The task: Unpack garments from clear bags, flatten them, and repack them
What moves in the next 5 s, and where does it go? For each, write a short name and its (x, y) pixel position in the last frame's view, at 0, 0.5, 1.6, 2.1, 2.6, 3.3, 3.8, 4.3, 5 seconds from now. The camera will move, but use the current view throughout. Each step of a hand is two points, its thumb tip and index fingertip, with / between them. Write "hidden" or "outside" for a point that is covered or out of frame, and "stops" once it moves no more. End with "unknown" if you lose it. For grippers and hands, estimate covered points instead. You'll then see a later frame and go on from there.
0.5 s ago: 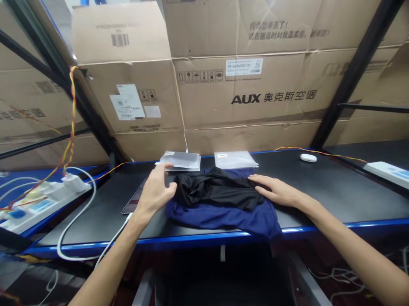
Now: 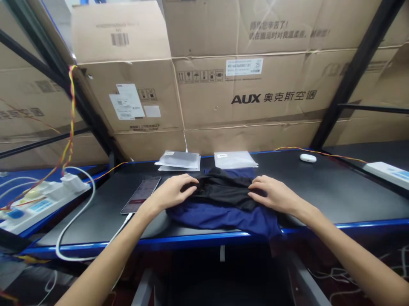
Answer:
black garment: (220, 190) (217, 189) (218, 202) (220, 195) (220, 197) (217, 199) stops
black garment: (181, 158) (181, 158) (181, 158) (181, 158) (181, 158) (181, 158) (181, 158) (190, 151) (226, 179)
clear plastic bag with label: (180, 158) (180, 158) (180, 158) (180, 158) (180, 158) (180, 158) (180, 158) (189, 151) (223, 179)
left hand: (193, 187)/(198, 185) (180, 179)/(191, 172) (210, 171)/(218, 166) (212, 169)/(209, 166) (215, 175)/(217, 176) unknown
right hand: (251, 193)/(249, 192) (254, 192)/(253, 194) (251, 189)/(247, 185) (252, 163)/(250, 165) (240, 171)/(237, 169) unknown

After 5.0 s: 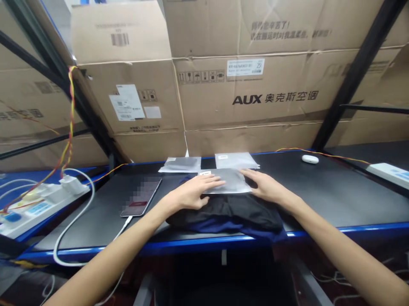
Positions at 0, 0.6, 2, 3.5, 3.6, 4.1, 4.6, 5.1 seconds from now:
black garment: (228, 180) (224, 179) (218, 177) (225, 193) (224, 201) (223, 210) (225, 208) (229, 195)
clear plastic bag with label: (225, 181) (223, 180) (216, 177) (217, 176) (217, 178) (217, 175) (231, 159) (233, 160)
left hand: (206, 196)/(225, 183) (196, 191)/(200, 192) (185, 183)/(191, 186) (208, 198)/(220, 196) (208, 204)/(218, 202) (207, 213)/(219, 211) (200, 211)/(220, 205) (205, 191)/(222, 183)
right hand: (249, 188)/(237, 172) (253, 190)/(238, 175) (245, 187)/(242, 188) (245, 188)/(249, 194) (244, 189)/(249, 195) (239, 191)/(227, 189) (251, 162)/(244, 162) (253, 169)/(245, 165)

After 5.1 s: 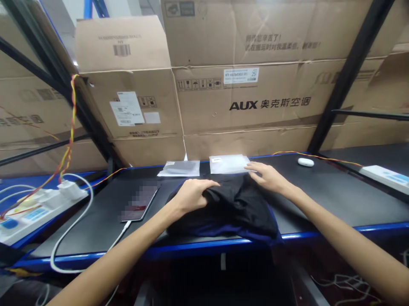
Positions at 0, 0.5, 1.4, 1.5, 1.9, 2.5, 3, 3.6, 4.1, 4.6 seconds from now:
black garment: (227, 198) (236, 195) (248, 191) (248, 192) (244, 193) (227, 193) (230, 193) (213, 194) (216, 196) (213, 200)
left hand: (203, 195)/(221, 186) (215, 207)/(232, 186) (251, 197)/(243, 187) (258, 202)/(245, 191) (239, 188)/(237, 191) (200, 196)/(206, 191) (218, 191)/(216, 192) (173, 188)/(178, 182) (191, 190)/(193, 188) (178, 209)/(183, 212)
right hand: (251, 172)/(243, 169) (255, 188)/(246, 183) (260, 181)/(250, 179) (258, 183)/(249, 182) (253, 196)/(246, 185) (255, 196)/(247, 185) (256, 196)/(248, 185) (257, 196)/(249, 184) (251, 199)/(248, 196) (266, 211)/(263, 212)

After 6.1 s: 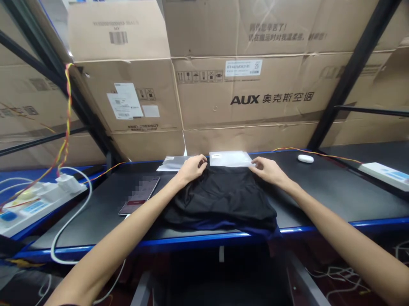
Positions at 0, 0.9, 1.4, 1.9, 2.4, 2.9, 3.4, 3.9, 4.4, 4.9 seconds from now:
black garment: (222, 194) (219, 199) (215, 206) stops
black garment: (177, 162) (177, 162) (177, 162) (184, 158) (224, 177) (223, 176) (223, 174) (226, 175) (224, 174) (215, 172)
clear plastic bag with label: (176, 163) (176, 163) (176, 163) (182, 158) (221, 179) (221, 178) (221, 177) (228, 177) (224, 176) (214, 173)
left hand: (206, 165)/(208, 163) (209, 198)/(214, 179) (181, 173)/(191, 164) (177, 164)/(182, 159) (220, 190)/(228, 185) (188, 186)/(206, 175) (202, 184)/(203, 185) (204, 188)/(205, 188) (197, 182)/(199, 189) (182, 177)/(188, 180)

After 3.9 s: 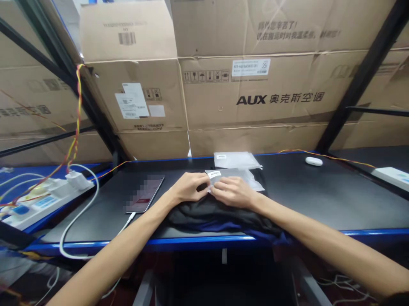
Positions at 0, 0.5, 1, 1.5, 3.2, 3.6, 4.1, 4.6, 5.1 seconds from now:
black garment: (234, 177) (231, 176) (221, 173) (222, 173) (228, 203) (227, 203) (225, 197) (235, 188) (233, 190)
clear plastic bag with label: (234, 178) (230, 177) (219, 174) (220, 174) (224, 172) (232, 159) (235, 159) stops
left hand: (208, 189)/(209, 188) (201, 183)/(203, 190) (187, 177)/(193, 180) (211, 190)/(221, 189) (210, 200)/(221, 199) (206, 199)/(221, 198) (200, 194)/(222, 187) (219, 189)/(223, 184) (206, 192)/(227, 187)
right hand: (214, 192)/(214, 191) (224, 188)/(224, 190) (249, 185)/(247, 186) (245, 184)/(247, 188) (246, 183)/(239, 179) (252, 166)/(245, 166) (247, 177)/(239, 174) (251, 190)/(244, 186) (252, 191)/(245, 188)

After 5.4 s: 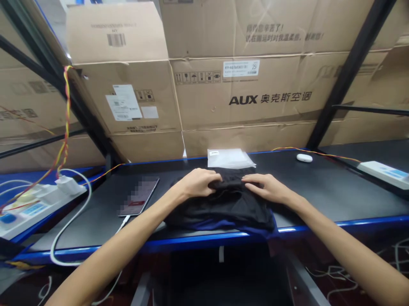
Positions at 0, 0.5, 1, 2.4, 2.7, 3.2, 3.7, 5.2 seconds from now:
black garment: (229, 184) (241, 185) (233, 179) (213, 187) (213, 186) (215, 187) (217, 185) (220, 194)
left hand: (213, 187)/(221, 184) (239, 192)/(235, 187) (224, 178)/(226, 163) (175, 185)/(178, 186) (186, 173)/(188, 172) (190, 184)/(193, 183) (189, 191)/(194, 189) (201, 180)/(210, 173)
right hand: (247, 185)/(240, 183) (250, 179)/(244, 179) (246, 190)/(242, 183) (247, 190)/(242, 184) (248, 186)/(241, 183) (245, 191)/(243, 193) (250, 184)/(247, 185) (239, 172)/(238, 174)

